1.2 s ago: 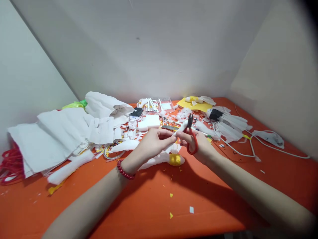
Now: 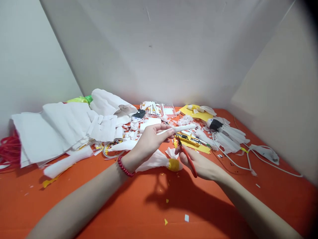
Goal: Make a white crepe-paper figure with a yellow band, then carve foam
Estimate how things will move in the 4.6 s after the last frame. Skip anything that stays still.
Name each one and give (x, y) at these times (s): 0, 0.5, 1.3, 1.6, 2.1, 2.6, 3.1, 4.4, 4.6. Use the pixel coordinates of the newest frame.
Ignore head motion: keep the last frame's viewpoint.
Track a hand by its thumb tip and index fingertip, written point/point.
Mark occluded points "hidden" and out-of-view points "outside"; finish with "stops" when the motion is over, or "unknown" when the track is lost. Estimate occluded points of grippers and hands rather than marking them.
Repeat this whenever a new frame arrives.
red-handled scissors: (185, 154) (188, 155) (186, 155) (185, 155) (188, 148) (201, 152) (196, 157) hidden hidden
white crepe-paper strip: (169, 131) (172, 137) (171, 140) (171, 140) (172, 138) (164, 134) (161, 141) (171, 149) (170, 150)
long white crepe-paper offcut: (187, 127) (191, 134) (188, 137) (186, 135) hidden hidden hidden hidden hidden
left hand: (176, 131)/(175, 132) (180, 137)/(179, 138) (178, 140)/(177, 142) (178, 140)/(177, 141) (180, 137)/(178, 140) (172, 136)/(172, 135) (164, 135)/(165, 138) (170, 151)/(171, 147) (170, 151)/(171, 143)
right hand: (177, 153)/(178, 158) (178, 153)/(182, 160) (175, 154)/(185, 164) (175, 151)/(183, 162) (179, 141)/(184, 155) (198, 153)/(202, 155) (201, 162)/(204, 162) (177, 150)/(172, 155) (175, 151)/(175, 154)

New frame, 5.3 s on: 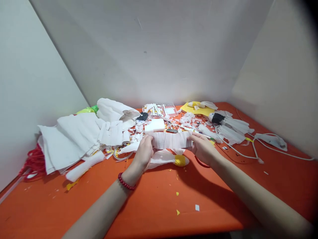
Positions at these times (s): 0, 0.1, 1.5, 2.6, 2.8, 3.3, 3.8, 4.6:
red-handled scissors: (202, 163) (202, 163) hidden hidden hidden hidden hidden (197, 151)
white crepe-paper strip: (171, 140) (170, 141) (175, 148) (174, 152) (174, 153) (175, 151) (176, 151) (168, 134)
left hand: (155, 136)/(161, 136) (156, 135)/(164, 135) (173, 148)/(167, 151) (175, 155)/(174, 158) (174, 157)/(175, 157) (176, 155)/(177, 152) (175, 153)/(175, 152) (167, 134)/(167, 133)
right hand: (185, 137)/(186, 139) (185, 136)/(186, 139) (179, 148)/(178, 146) (177, 156)/(178, 151) (180, 155)/(180, 154) (179, 155)/(176, 152) (180, 154)/(178, 155) (202, 155)/(208, 157)

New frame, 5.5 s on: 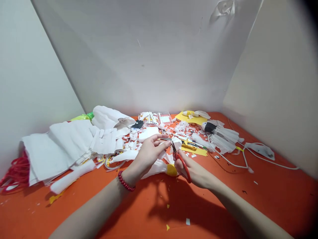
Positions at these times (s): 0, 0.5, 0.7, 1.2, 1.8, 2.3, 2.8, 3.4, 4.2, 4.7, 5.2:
red-handled scissors: (180, 161) (181, 162) (180, 161) (182, 159) (195, 158) hidden hidden hidden hidden (200, 160) (200, 160)
white crepe-paper strip: (168, 142) (168, 145) (168, 146) (169, 148) (162, 139) (161, 141) (171, 147) (172, 152) (166, 166) (168, 167) (169, 164)
small white crepe-paper offcut: (177, 143) (179, 145) (179, 145) (180, 152) (182, 160) (182, 160) (182, 160) (182, 160) hidden hidden hidden
left hand: (172, 142)/(169, 138) (174, 145)/(172, 142) (174, 145)/(173, 144) (174, 144)/(173, 144) (168, 139)/(169, 143) (168, 142)/(167, 142) (177, 150)/(173, 150) (180, 155)/(177, 145) (166, 154)/(165, 155) (164, 156)/(163, 156) (165, 159)/(168, 159)
right hand: (173, 160)/(176, 164) (175, 158)/(177, 167) (174, 158)/(179, 168) (176, 154)/(179, 164) (196, 158)/(198, 158) (186, 158)/(180, 157) (176, 148)/(173, 147) (176, 152)/(175, 157) (171, 158)/(170, 156) (166, 163)/(162, 161) (166, 162)/(164, 161)

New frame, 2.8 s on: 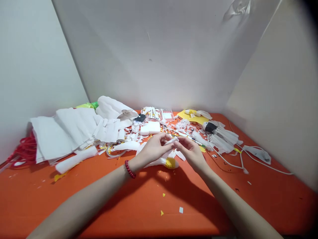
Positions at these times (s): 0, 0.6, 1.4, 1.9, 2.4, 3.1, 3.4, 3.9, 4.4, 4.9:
white crepe-paper strip: (171, 141) (172, 145) (165, 157) (167, 158) (168, 156) (170, 153) (169, 153) (171, 150) (170, 149) (171, 147)
left hand: (176, 144)/(173, 144) (179, 148)/(178, 140) (166, 146)/(165, 147) (164, 148)/(162, 149) (164, 151)/(167, 152) (165, 151)/(167, 150) (163, 150)/(165, 148) (166, 153)/(166, 148) (163, 151)/(165, 150) (164, 155)/(166, 149)
right hand: (176, 141)/(173, 141) (176, 146)/(174, 150) (170, 151)/(169, 149) (165, 155)/(162, 153) (165, 153)/(163, 153) (166, 153)/(164, 152) (165, 155)/(163, 153) (168, 151)/(166, 151) stops

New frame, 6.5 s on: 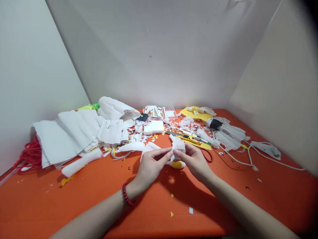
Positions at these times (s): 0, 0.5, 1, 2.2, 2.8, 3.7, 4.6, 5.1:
white crepe-paper strip: (178, 147) (178, 147) (176, 146) (174, 146) (162, 128) (182, 144) (187, 150) (187, 154)
left hand: (172, 153)/(173, 149) (172, 154)/(173, 150) (171, 151)/(170, 148) (165, 152)/(167, 151) (158, 132)/(156, 127) (174, 141)/(175, 140) (183, 157)/(181, 150) (179, 157)/(182, 156)
right hand: (176, 152)/(173, 149) (175, 153)/(174, 150) (179, 149)/(176, 150) (179, 155)/(177, 154) (191, 143)/(189, 143) (191, 147)/(188, 133) (185, 149)/(183, 150) (184, 151)/(182, 152)

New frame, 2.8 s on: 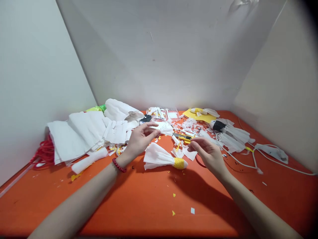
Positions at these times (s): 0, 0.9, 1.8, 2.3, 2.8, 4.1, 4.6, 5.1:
white crepe-paper strip: (164, 128) (184, 144) (189, 150) (189, 154) (201, 143) (204, 143) (203, 145) (201, 148)
white crepe-paper figure with yellow band: (164, 158) (164, 158) (164, 158) (164, 158) (176, 159) (178, 166) (176, 169) (177, 169)
left hand: (160, 132)/(159, 128) (176, 141)/(177, 140) (185, 157)/(183, 150) (181, 157)/(184, 156) (182, 165)/(181, 156) (182, 153)/(178, 144) (176, 152)/(179, 148) (181, 155)/(182, 146)
right hand: (193, 143)/(191, 144) (192, 147)/(190, 134) (187, 149)/(185, 150) (186, 151)/(184, 152) (192, 144)/(193, 144) (197, 144)/(200, 143) (193, 147)/(193, 146) (191, 152)/(193, 150)

